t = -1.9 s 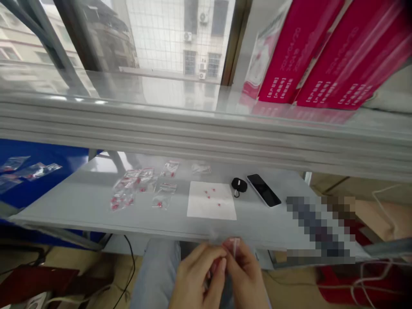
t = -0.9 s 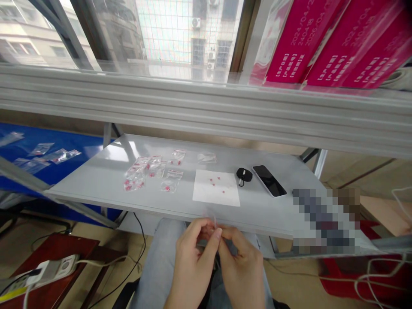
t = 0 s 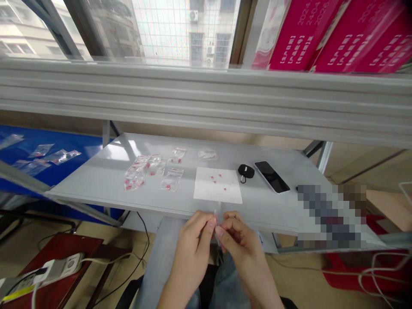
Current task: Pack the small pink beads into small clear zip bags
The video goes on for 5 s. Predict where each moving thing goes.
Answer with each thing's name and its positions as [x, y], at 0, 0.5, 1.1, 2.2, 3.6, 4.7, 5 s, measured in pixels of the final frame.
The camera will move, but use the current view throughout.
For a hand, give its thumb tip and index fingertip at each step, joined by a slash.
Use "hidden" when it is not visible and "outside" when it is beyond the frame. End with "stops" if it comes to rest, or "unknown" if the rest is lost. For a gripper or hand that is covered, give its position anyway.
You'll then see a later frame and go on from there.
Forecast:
small clear zip bag: [218, 221] [218, 235] [221, 234] [223, 223] [223, 212] [224, 208] [223, 193]
left hand: [215, 221]/[221, 233] [217, 226]/[217, 246] [221, 227]/[223, 245] [222, 224]/[228, 237] [215, 219]/[220, 222] [215, 214]/[220, 202] [217, 213]/[213, 173]
right hand: [219, 227]/[221, 240] [220, 235]/[223, 246] [225, 227]/[223, 241] [225, 224]/[221, 227] [223, 213]/[222, 221] [225, 206]/[216, 204] [228, 196]/[221, 197]

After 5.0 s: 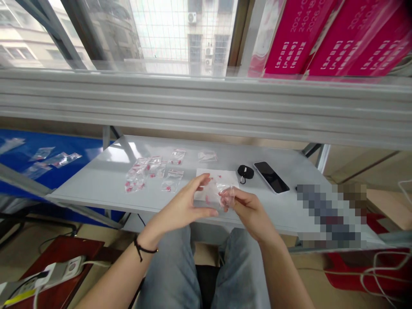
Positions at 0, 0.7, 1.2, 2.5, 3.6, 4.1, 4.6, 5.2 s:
small clear zip bag: [222, 194] [212, 179] [213, 176] [217, 175] [215, 171] [214, 176] stops
left hand: [216, 214]/[212, 175] [204, 174]/[204, 177] [206, 170]/[205, 174] [210, 166]/[205, 173] [222, 170]/[223, 174] [222, 172]/[220, 175] [216, 172]/[216, 175] [218, 176]/[217, 176]
right hand: [226, 197]/[220, 199] [222, 178]/[216, 176] [226, 178]/[220, 176] [224, 176]/[223, 180] [223, 172]/[224, 174] [217, 177]/[219, 178] stops

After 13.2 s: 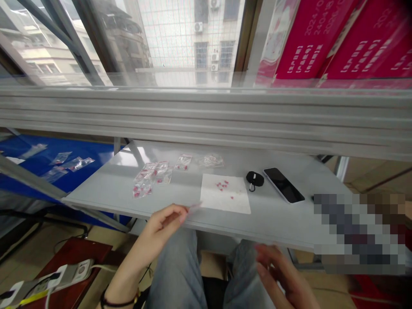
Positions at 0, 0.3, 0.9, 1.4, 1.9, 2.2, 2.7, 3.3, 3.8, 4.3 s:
small clear zip bag: [192, 208] [203, 234] [192, 229] [198, 225] [209, 223] [210, 226] [209, 225] [214, 226] [213, 222] [216, 195]
left hand: [184, 215]/[186, 219] [193, 235]/[196, 241] [197, 238]/[194, 245] [196, 232]/[204, 229] [209, 231]/[214, 230] [208, 231]/[214, 238] [201, 229]/[205, 237] [212, 235]/[215, 248] [195, 212]/[201, 219] [205, 187]/[204, 199]
right hand: [253, 263]/[248, 238] [215, 240]/[206, 241] [198, 238]/[199, 253] [202, 240]/[196, 245] [208, 237]/[207, 247] [212, 235]/[211, 247] [217, 229]/[217, 237] [217, 236]/[207, 246] [219, 225]/[212, 220] [230, 199]/[221, 194]

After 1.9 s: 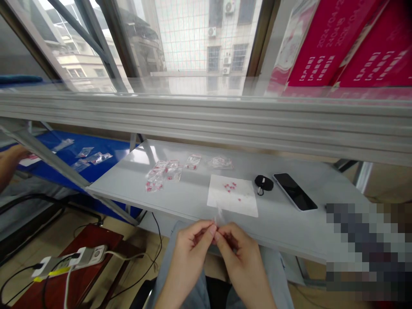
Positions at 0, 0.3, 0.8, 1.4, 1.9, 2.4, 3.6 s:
small clear zip bag: [217, 220] [217, 223] [217, 223] [222, 223] [221, 220] [225, 195] [221, 182]
left hand: [217, 227]/[221, 227] [216, 228]/[221, 235] [209, 225]/[213, 233] [220, 231]/[222, 244] [205, 208]/[210, 216] [214, 186]/[213, 197] [224, 179]/[225, 182]
right hand: [216, 233]/[214, 242] [220, 231]/[218, 243] [224, 227]/[224, 234] [224, 233]/[214, 241] [227, 222]/[220, 217] [239, 199]/[230, 194] [231, 178]/[233, 181]

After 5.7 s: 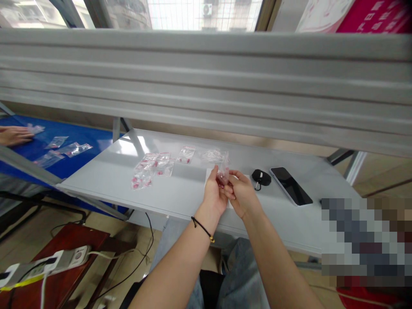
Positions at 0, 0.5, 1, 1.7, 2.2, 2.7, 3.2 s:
small clear zip bag: [223, 174] [223, 181] [220, 170] [221, 176] [279, 195] [278, 190] [275, 191]
left hand: [219, 165]/[227, 176] [218, 169]/[221, 177] [219, 164]/[225, 166] [214, 164]/[218, 171] [227, 160]/[223, 170] [230, 170]/[227, 176] [230, 172]/[227, 175]
right hand: [223, 174]/[228, 174] [227, 174]/[230, 174] [216, 177]/[225, 159] [232, 171]/[229, 172] [297, 195]/[299, 201] [285, 196]/[281, 199] [284, 193]/[281, 196]

